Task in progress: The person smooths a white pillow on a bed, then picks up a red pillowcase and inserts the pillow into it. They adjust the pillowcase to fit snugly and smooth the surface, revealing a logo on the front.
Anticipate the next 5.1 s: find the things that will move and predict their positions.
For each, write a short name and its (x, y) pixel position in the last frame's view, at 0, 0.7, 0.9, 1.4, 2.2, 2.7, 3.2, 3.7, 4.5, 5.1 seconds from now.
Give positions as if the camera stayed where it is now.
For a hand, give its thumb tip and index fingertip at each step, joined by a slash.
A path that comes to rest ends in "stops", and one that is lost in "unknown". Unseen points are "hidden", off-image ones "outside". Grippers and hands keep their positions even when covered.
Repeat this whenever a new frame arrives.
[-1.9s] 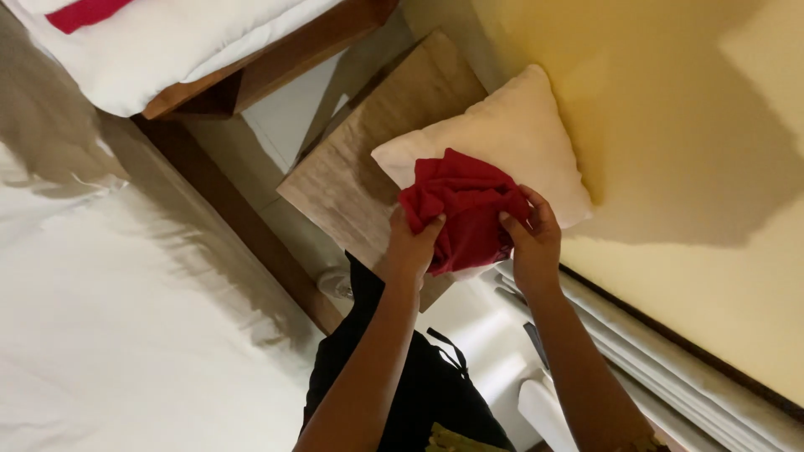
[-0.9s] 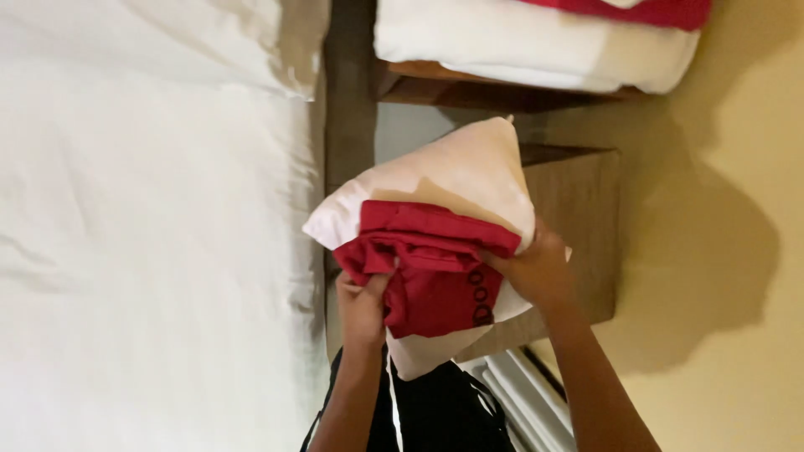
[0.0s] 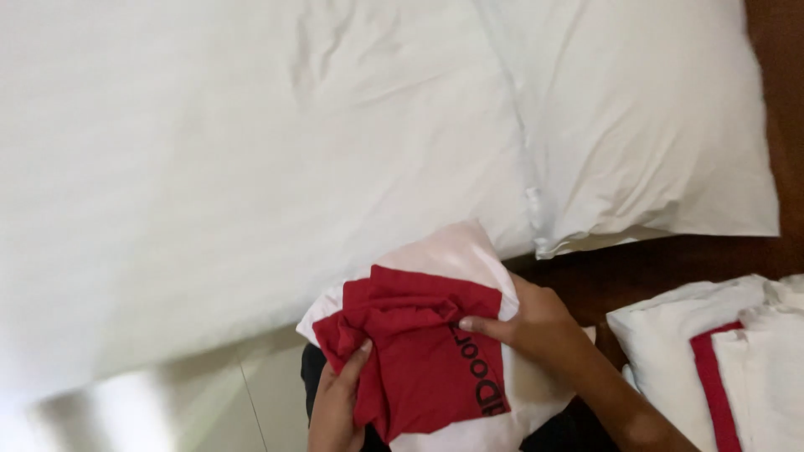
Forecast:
red zippered pillowcase: (421, 352) (381, 410) (414, 374) (422, 441) (430, 414) (418, 344) (405, 336) (375, 319) (413, 279) (415, 293)
small white pillow: (446, 270) outside outside outside (307, 376) hidden hidden hidden (302, 332) (308, 381)
left hand: (362, 348)/(374, 340) (317, 427)/(325, 407) (355, 386)/(360, 366) (303, 406)/(346, 351) (342, 358)/(339, 315) (326, 373)/(265, 358) (353, 389)/(304, 368) (350, 431)/(284, 387) (331, 301)/(308, 297) (355, 382)/(344, 370)
right hand: (467, 331)/(486, 283) (477, 399)/(494, 324) (500, 388)/(478, 342) outside (405, 408)/(405, 381) (527, 293)/(517, 259) (512, 315)/(505, 288) (535, 242)/(529, 210) (437, 283)/(476, 227) (416, 334)/(421, 294)

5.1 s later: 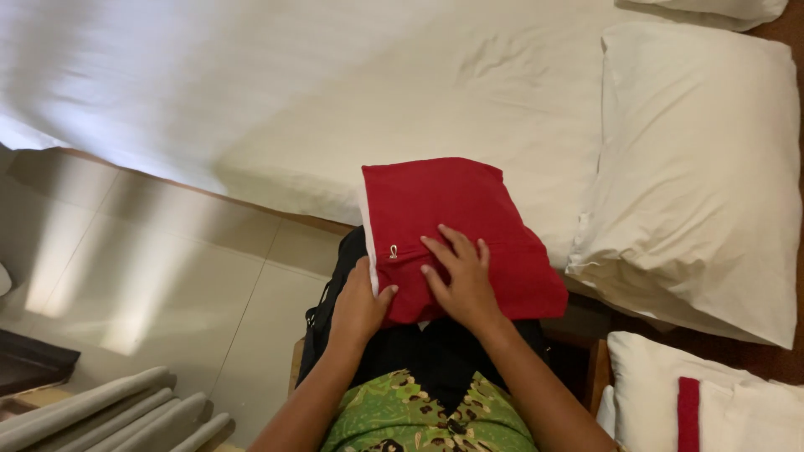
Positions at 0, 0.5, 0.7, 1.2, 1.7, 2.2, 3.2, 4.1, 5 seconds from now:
red zippered pillowcase: (455, 236) (453, 237) (453, 236) (452, 234) (448, 226) (432, 237) (438, 232) (425, 239) (386, 224)
small white pillow: (366, 226) (364, 231) (364, 231) (364, 231) (364, 231) (364, 231) (364, 231) (506, 232) (479, 320)
left hand: (377, 272)/(367, 267) (383, 256)/(380, 251) (380, 257)/(380, 251) (386, 268)/(385, 244) (381, 261)/(376, 248) (349, 259)/(340, 243) (422, 287)/(402, 225) (424, 286)/(385, 222) (399, 286)/(372, 233)
right hand: (436, 272)/(453, 248) (393, 269)/(400, 252) (389, 265)/(393, 252) (398, 269)/(396, 263) (436, 251)/(435, 250) (534, 240)/(537, 241) (455, 281)/(481, 215) (515, 244)/(517, 241) (590, 302)/(580, 281)

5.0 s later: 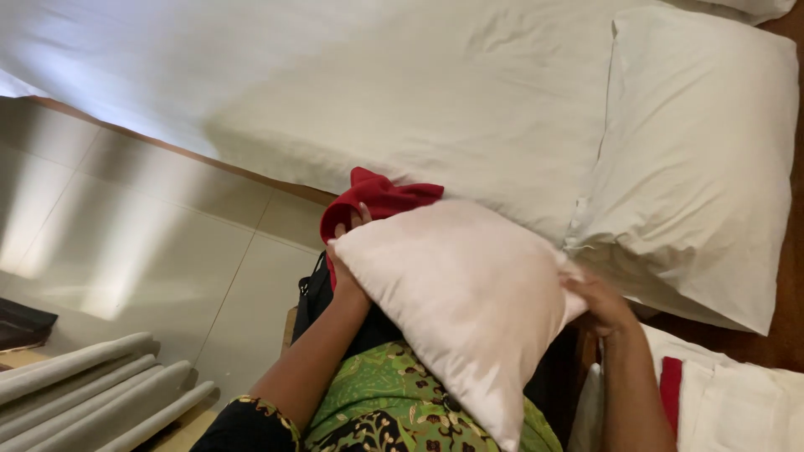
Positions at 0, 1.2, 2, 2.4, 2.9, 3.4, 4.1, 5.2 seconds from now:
red zippered pillowcase: (374, 198) (382, 189) (368, 171) (424, 181) (445, 197) (430, 194) (432, 180) (405, 196)
small white pillow: (465, 295) (476, 300) (452, 312) (457, 309) (462, 309) (469, 299) (506, 259) (502, 231)
left hand: (386, 262)/(360, 207) (376, 202)/(373, 188) (441, 206)/(435, 201) (383, 229)/(389, 210) (382, 255)/(397, 230) (400, 243)/(407, 226) (405, 242)/(410, 223) (438, 288)/(445, 268)
right hand: (574, 280)/(565, 260) (399, 328)/(421, 324) (444, 206)/(431, 182) (490, 182)/(488, 155) (537, 209)/(521, 206) (505, 207)/(518, 176) (443, 252)/(449, 191) (437, 229)/(448, 205)

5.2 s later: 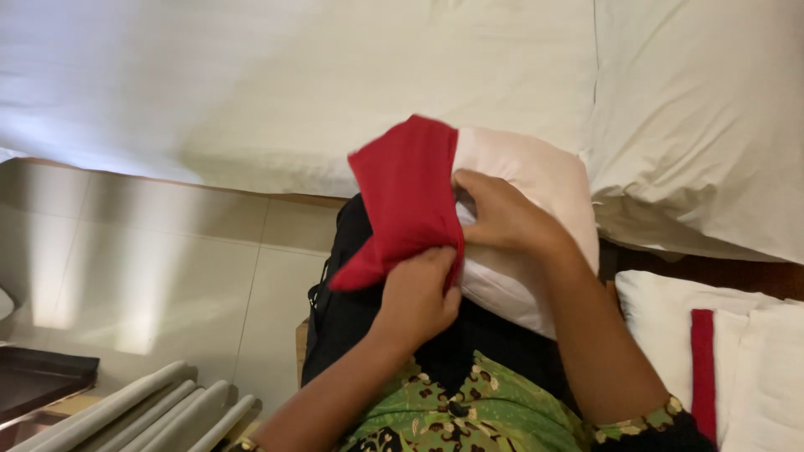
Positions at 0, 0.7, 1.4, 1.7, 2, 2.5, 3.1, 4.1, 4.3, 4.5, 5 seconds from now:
red zippered pillowcase: (404, 198) (404, 291) (399, 310) (403, 219) (399, 213) (402, 169) (423, 108) (464, 91) (465, 89) (459, 90) (441, 122)
small white pillow: (515, 220) (508, 273) (536, 294) (522, 325) (533, 297) (528, 280) (487, 195) (499, 169) (499, 168) (501, 167) (535, 176)
left hand: (452, 291)/(457, 269) (429, 193)/(409, 176) (483, 196)/(471, 206) (526, 206)/(511, 211) (517, 205)/(504, 210) (568, 188)/(570, 192) (398, 176)/(388, 174) (400, 162)/(398, 151) (397, 165)/(396, 152) (407, 183)/(405, 165) (462, 255)/(467, 235)
right hand: (442, 231)/(451, 202) (466, 226)/(462, 189) (457, 281)/(461, 261) (523, 306)/(531, 262) (576, 347)/(586, 274) (508, 291)/(506, 273) (496, 216)/(509, 204) (517, 174)/(524, 180) (518, 175)/(525, 182) (530, 173)/(531, 181) (536, 181)/(541, 180)

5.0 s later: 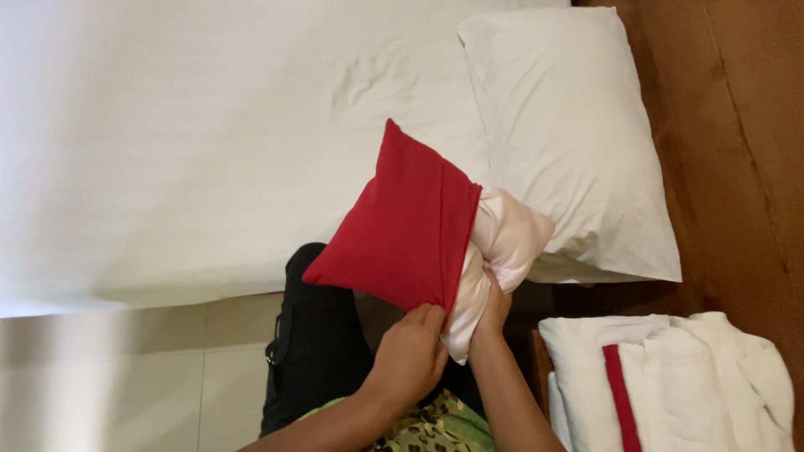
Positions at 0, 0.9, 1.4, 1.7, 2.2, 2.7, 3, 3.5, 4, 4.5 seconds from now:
red zippered pillowcase: (402, 226) (353, 168) (353, 211) (347, 218) (344, 234) (319, 243) (355, 229) (328, 221) (298, 175) (404, 217)
small white pillow: (490, 251) (450, 246) (427, 267) (408, 269) (402, 277) (351, 305) (324, 287) (410, 211) (264, 252) (348, 189)
left hand: (437, 342)/(439, 323) (361, 234)/(359, 185) (396, 275)/(391, 252) (381, 293)/(370, 262) (342, 297)/(347, 276) (303, 320)/(300, 302) (409, 354)/(413, 316) (388, 282)/(374, 247) (317, 229)/(298, 214) (393, 232)/(393, 211)
right hand: (492, 257)/(496, 253) (461, 295)/(480, 254) (416, 294)/(423, 241) (402, 296)/(396, 255) (381, 307)/(366, 286) (422, 231)/(411, 232) (401, 256)/(399, 263) (383, 269)/(355, 241) (409, 175)/(375, 179) (383, 289)/(367, 285)

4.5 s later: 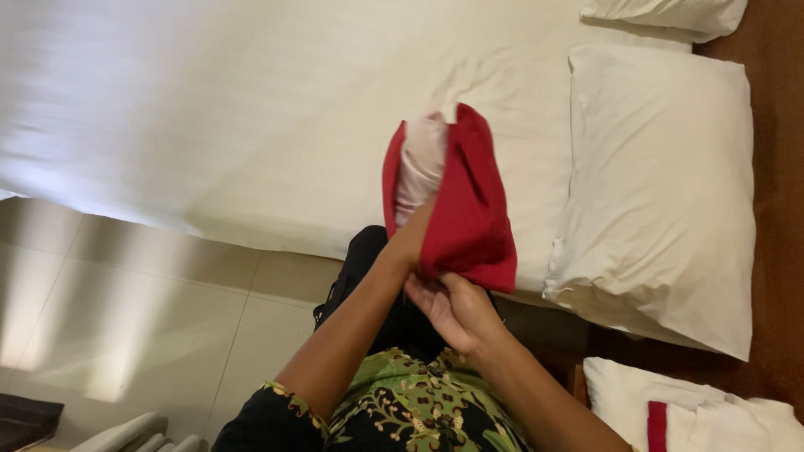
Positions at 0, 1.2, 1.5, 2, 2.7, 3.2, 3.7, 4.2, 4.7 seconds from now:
red zippered pillowcase: (467, 207) (427, 299) (420, 298) (409, 246) (424, 260) (429, 269) (422, 266) (419, 250) (421, 261)
small white pillow: (421, 169) (455, 234) (453, 247) (389, 279) (418, 296) (428, 238) (423, 239) (419, 247) (421, 266)
left hand: (453, 219)/(456, 201) (437, 285)/(456, 271) (433, 283)/(443, 268) (465, 312)/(466, 305) (359, 339)/(357, 330) (387, 263)/(379, 259) (370, 265)/(371, 255) (364, 254)/(360, 260) (366, 266)/(352, 285)
right hand: (433, 269)/(417, 263) (510, 265)/(507, 250) (485, 288)/(484, 277) (469, 329)/(465, 323) (467, 334)/(463, 322) (484, 255)/(496, 263) (472, 266)/(479, 268) (477, 243)/(476, 255) (479, 262)/(486, 280)

